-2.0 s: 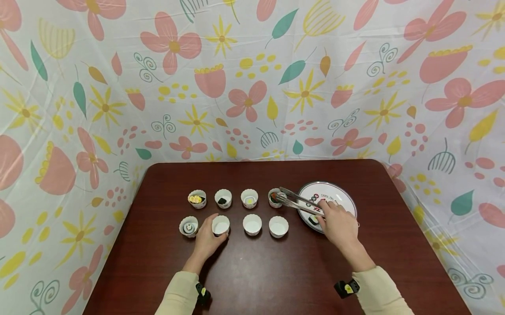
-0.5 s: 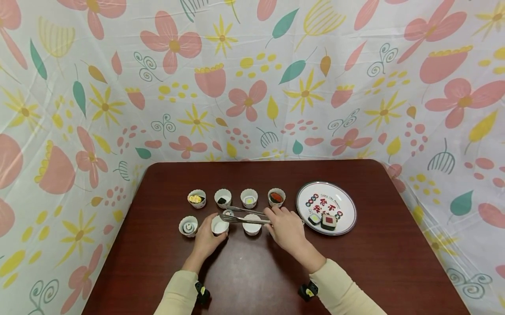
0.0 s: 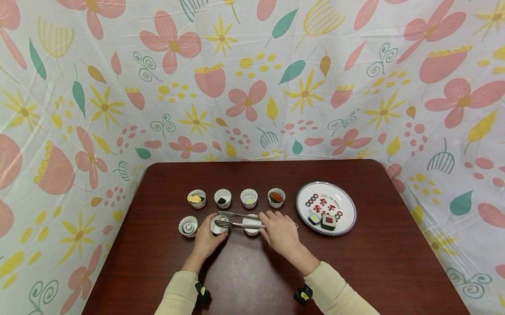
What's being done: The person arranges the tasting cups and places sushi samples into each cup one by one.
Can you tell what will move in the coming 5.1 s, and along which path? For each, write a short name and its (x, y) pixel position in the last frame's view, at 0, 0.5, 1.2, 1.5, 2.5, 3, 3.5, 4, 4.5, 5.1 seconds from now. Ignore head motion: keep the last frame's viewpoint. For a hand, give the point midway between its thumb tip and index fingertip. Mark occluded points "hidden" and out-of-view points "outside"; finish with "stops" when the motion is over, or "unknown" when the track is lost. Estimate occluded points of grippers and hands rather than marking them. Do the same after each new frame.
metal tongs: (240, 221) (238, 223) (238, 222) (241, 221) (272, 217) (301, 215) (330, 222) (348, 230) stops
right hand: (270, 225) (266, 225) (266, 225) (269, 225) (299, 222) (327, 224) (358, 233) (375, 244) (377, 247) (378, 246)

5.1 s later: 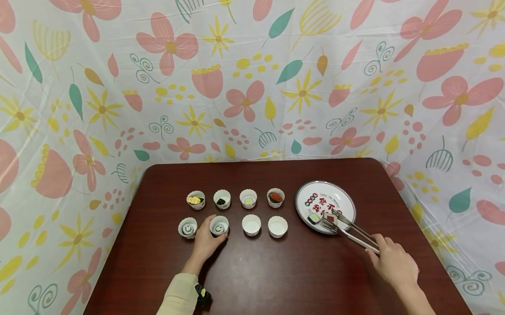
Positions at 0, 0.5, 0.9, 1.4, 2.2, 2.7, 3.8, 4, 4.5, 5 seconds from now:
metal tongs: (350, 231) (354, 230) (354, 230) (355, 229) (351, 224) (347, 221) (333, 214) (326, 212) (310, 209) (296, 209)
square sushi roll with red center: (331, 220) (333, 219) (335, 217) (334, 215) (330, 212) (327, 209) (310, 202) (305, 201) (288, 199) (275, 202)
left hand: (229, 225) (229, 224) (230, 223) (239, 220) (260, 225) (262, 225) (259, 225) stops
right hand: (378, 245) (382, 244) (383, 244) (382, 242) (378, 238) (373, 234) (358, 225) (352, 223) (337, 219) (323, 218)

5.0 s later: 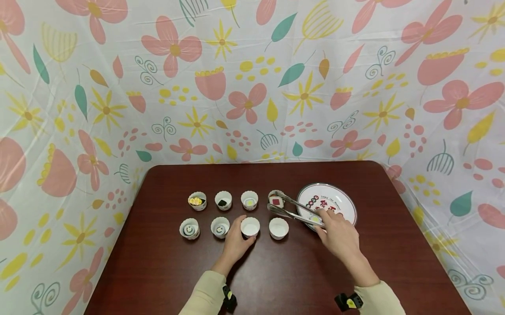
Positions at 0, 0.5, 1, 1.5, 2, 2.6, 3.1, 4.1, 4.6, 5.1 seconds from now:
metal tongs: (297, 211) (283, 216) (273, 223) (270, 225) (269, 226) (269, 225) (279, 223) (316, 218) (327, 222) (334, 226)
square sushi roll with red center: (276, 203) (262, 211) (252, 217) (250, 222) (249, 224) stops
right hand: (324, 220) (310, 225) (300, 229) (297, 232) (296, 232) (297, 233) (307, 231) (343, 230) (355, 233) (359, 237)

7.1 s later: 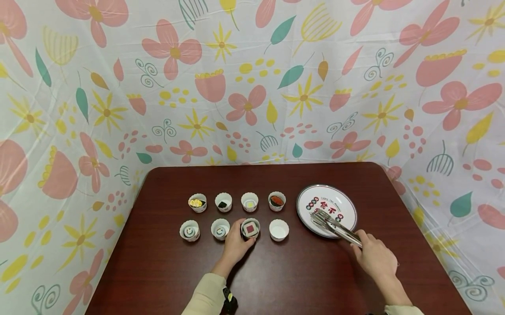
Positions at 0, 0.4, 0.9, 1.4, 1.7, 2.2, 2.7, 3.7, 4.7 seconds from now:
metal tongs: (337, 227) (337, 227) (337, 224) (336, 222) (335, 221) (332, 220) (327, 219) (312, 226) (302, 231)
sushi roll with yellow-green center: (318, 217) (318, 215) (317, 213) (317, 210) (316, 209) (312, 208) (307, 209) (292, 217) (282, 224)
left hand: (258, 229) (258, 229) (258, 229) (263, 224) (268, 223) (282, 224) (291, 229) (287, 229) (288, 227)
right hand: (363, 241) (363, 239) (362, 237) (362, 235) (361, 234) (358, 232) (353, 232) (339, 237) (329, 241)

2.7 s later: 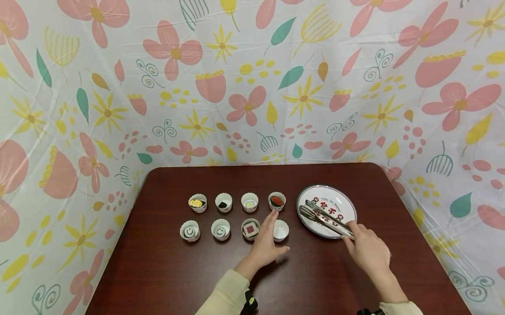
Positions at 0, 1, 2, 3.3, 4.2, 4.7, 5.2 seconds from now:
metal tongs: (327, 220) (312, 226) (302, 231) (310, 222) (336, 223) (346, 227) (348, 229)
sushi roll with yellow-green center: (307, 209) (292, 217) (282, 224) stops
right hand: (353, 232) (339, 237) (329, 241) (337, 235) (360, 237) (370, 243) (371, 245)

